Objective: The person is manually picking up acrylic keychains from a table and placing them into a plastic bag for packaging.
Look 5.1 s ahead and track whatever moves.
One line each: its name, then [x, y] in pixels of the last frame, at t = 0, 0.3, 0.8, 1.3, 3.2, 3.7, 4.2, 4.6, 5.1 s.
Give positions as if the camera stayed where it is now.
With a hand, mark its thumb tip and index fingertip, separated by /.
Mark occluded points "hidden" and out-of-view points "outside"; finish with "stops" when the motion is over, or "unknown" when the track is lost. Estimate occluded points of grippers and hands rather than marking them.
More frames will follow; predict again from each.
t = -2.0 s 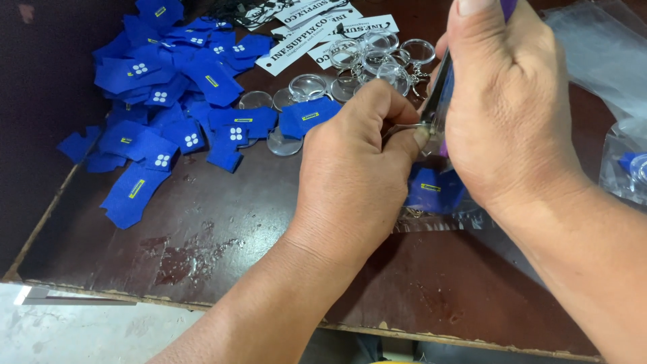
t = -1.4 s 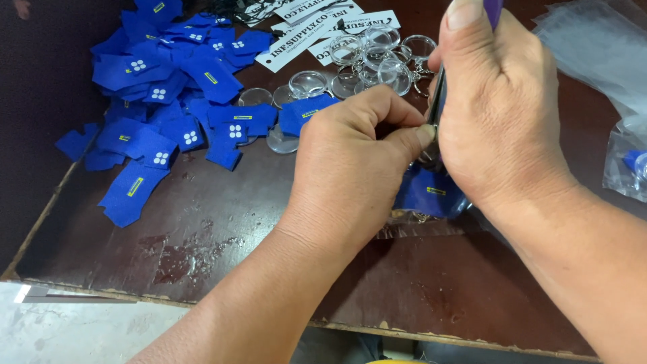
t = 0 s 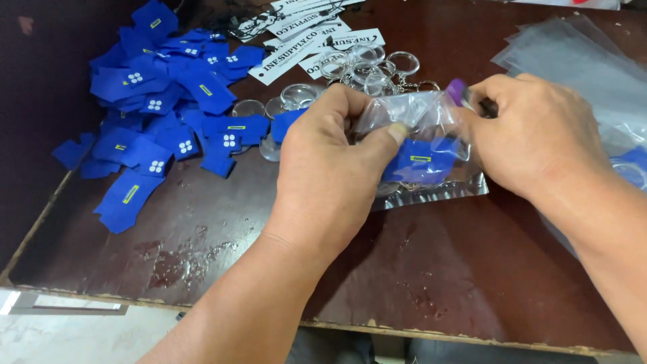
purple and metal stapler: [473, 103] [484, 130] stops
clear bag packed with blue fabric and keychain: [423, 152] [418, 147] [415, 158] [413, 161] [570, 124] stops
empty clear plastic bag: hidden hidden hidden hidden hidden hidden [591, 87] [611, 63] [595, 131]
left hand: [398, 128]/[379, 134] [386, 123]/[375, 122] [390, 142]/[390, 141] [392, 141]/[393, 136] [436, 119]/[440, 118] [380, 116]/[385, 115] [383, 112]/[389, 115] [382, 115]/[384, 115] [379, 122]/[380, 120]
right hand: [445, 109]/[471, 115] [535, 63]/[498, 84] [439, 129]/[453, 124] [447, 128]/[459, 134] unknown

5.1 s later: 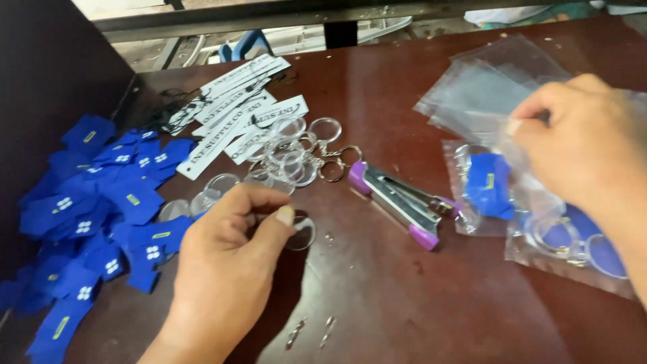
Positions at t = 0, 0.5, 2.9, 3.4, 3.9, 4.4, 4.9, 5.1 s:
clear bag packed with blue fabric and keychain: [483, 187] [483, 187] hidden [492, 305] stops
empty clear plastic bag: [536, 162] [542, 152] [335, 210] [336, 211] [315, 206] [299, 170] [295, 174] [266, 195]
left hand: [286, 215]/[291, 209] [281, 214]/[289, 207] [270, 191]/[287, 181] [270, 192]/[286, 181] [256, 182]/[270, 177] [266, 180]/[272, 170] [259, 184]/[256, 185] [223, 180]/[223, 185]

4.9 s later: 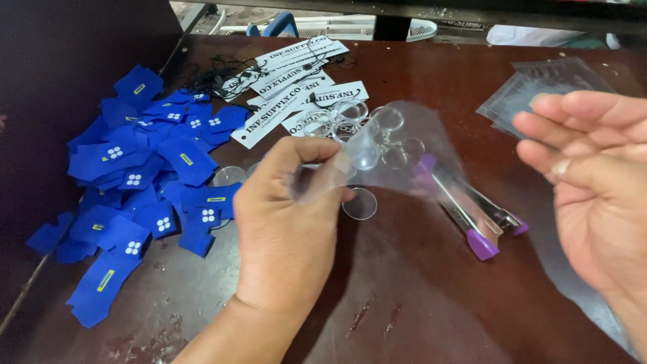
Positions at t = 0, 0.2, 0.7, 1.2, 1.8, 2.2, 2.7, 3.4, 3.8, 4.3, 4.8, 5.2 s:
purple and metal stapler: [467, 207] [467, 207] [471, 197] [526, 171] [542, 191] stops
empty clear plastic bag: [389, 152] [348, 170] [368, 188] [370, 189] [410, 188] [396, 178] [422, 197] [405, 277] [427, 276] [415, 278] [415, 290] [427, 280]
left hand: [347, 157]/[344, 158] [307, 149]/[304, 154] [306, 173]/[315, 183] [308, 176]/[318, 179] [354, 196]/[350, 184] [335, 184]/[330, 195] [295, 172]/[301, 189] [383, 180]/[382, 195] [387, 166]/[388, 183] [385, 169]/[387, 185] [376, 176]/[373, 196] [396, 192]/[383, 182]
right hand: [557, 164]/[571, 104] [569, 155]/[583, 106] [496, 217]/[467, 199] [560, 187]/[527, 169] [415, 306]/[467, 145] [460, 181]/[458, 166] [516, 139]/[509, 139] [445, 176]/[437, 176] [451, 154]/[437, 150] [441, 182]/[439, 195] [430, 200]/[434, 207] [452, 174]/[452, 193]

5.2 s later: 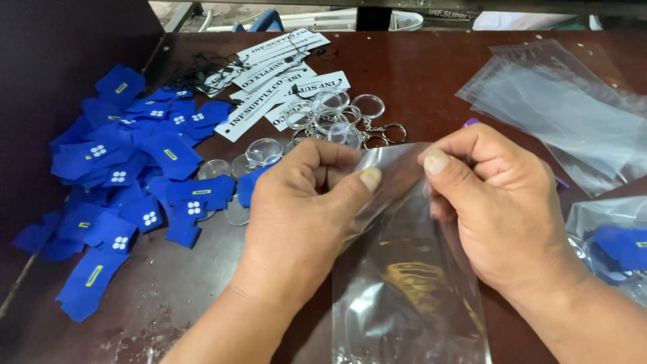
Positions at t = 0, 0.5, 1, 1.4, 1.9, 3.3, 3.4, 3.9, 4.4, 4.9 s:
empty clear plastic bag: [406, 258] [389, 222] [380, 241] [403, 221] [403, 219] [390, 205] [401, 214] [382, 197] [408, 225] [407, 230]
left hand: [373, 174]/[361, 166] [356, 167]/[325, 114] [369, 177]/[362, 127] [378, 181]/[368, 120] [373, 179]/[365, 120] [342, 170]/[354, 136] [365, 182]/[377, 146] [349, 172]/[362, 144] [366, 182]/[372, 145] [382, 187]/[397, 154]
right hand: [426, 154]/[427, 172] [403, 190]/[393, 137] [386, 236]/[369, 146] [420, 188]/[403, 118] [423, 178]/[411, 116] [409, 199]/[389, 150] [420, 184]/[400, 136] [395, 209]/[377, 156] [445, 168]/[415, 142] [432, 172]/[409, 136]

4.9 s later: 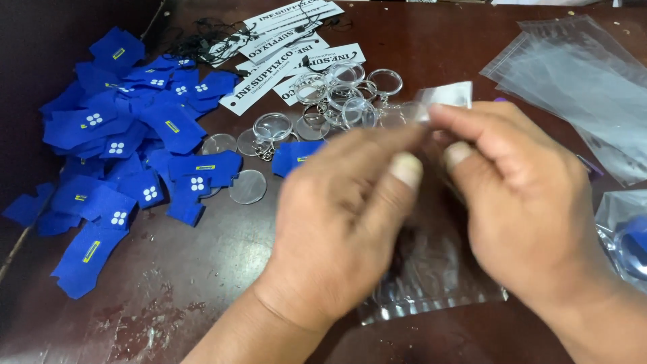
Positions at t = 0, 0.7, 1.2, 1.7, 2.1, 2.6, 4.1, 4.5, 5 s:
empty clear plastic bag: [430, 212] [422, 208] [415, 210] [407, 210] [413, 199] [408, 203] [436, 220] [425, 242] [439, 253]
left hand: [410, 162]/[425, 127] [399, 158]/[403, 119] [381, 144]/[390, 116] [381, 147]/[387, 117] [381, 146]/[388, 117] [379, 144]/[387, 114] [381, 151]/[398, 132] [378, 158]/[396, 140] [391, 164]/[408, 151]
right hand: [458, 151]/[435, 110] [444, 165]/[425, 116] [436, 161]/[420, 118] [424, 171]/[408, 125] [444, 156]/[430, 109] [440, 160]/[429, 110] [484, 157]/[453, 116] [475, 161]/[434, 132] [455, 156]/[428, 135]

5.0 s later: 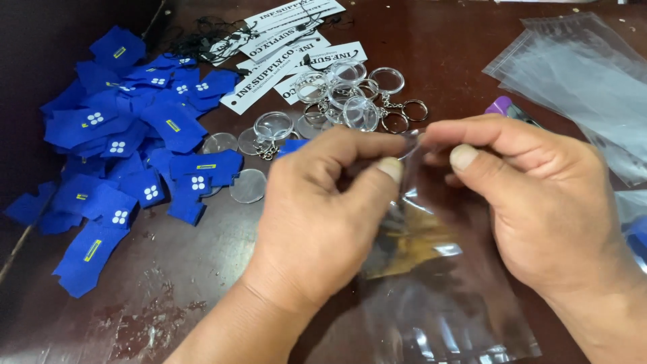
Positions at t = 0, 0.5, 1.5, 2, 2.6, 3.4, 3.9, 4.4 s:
empty clear plastic bag: [440, 253] [415, 256] [408, 256] [400, 246] [401, 259] [418, 250] [411, 265] [409, 259]
left hand: [391, 164]/[408, 150] [365, 144]/[384, 138] [365, 152]/[384, 139] [353, 146]/[337, 83] [357, 148]/[383, 140] [371, 156]/[387, 149] [380, 159]/[386, 134] [381, 155]/[385, 163]
right hand: [457, 155]/[429, 134] [451, 168]/[422, 140] [446, 168]/[418, 133] [431, 175]/[414, 141] [427, 188]/[411, 161] [458, 144]/[439, 120] [451, 143]/[452, 119] [438, 150]/[441, 151]

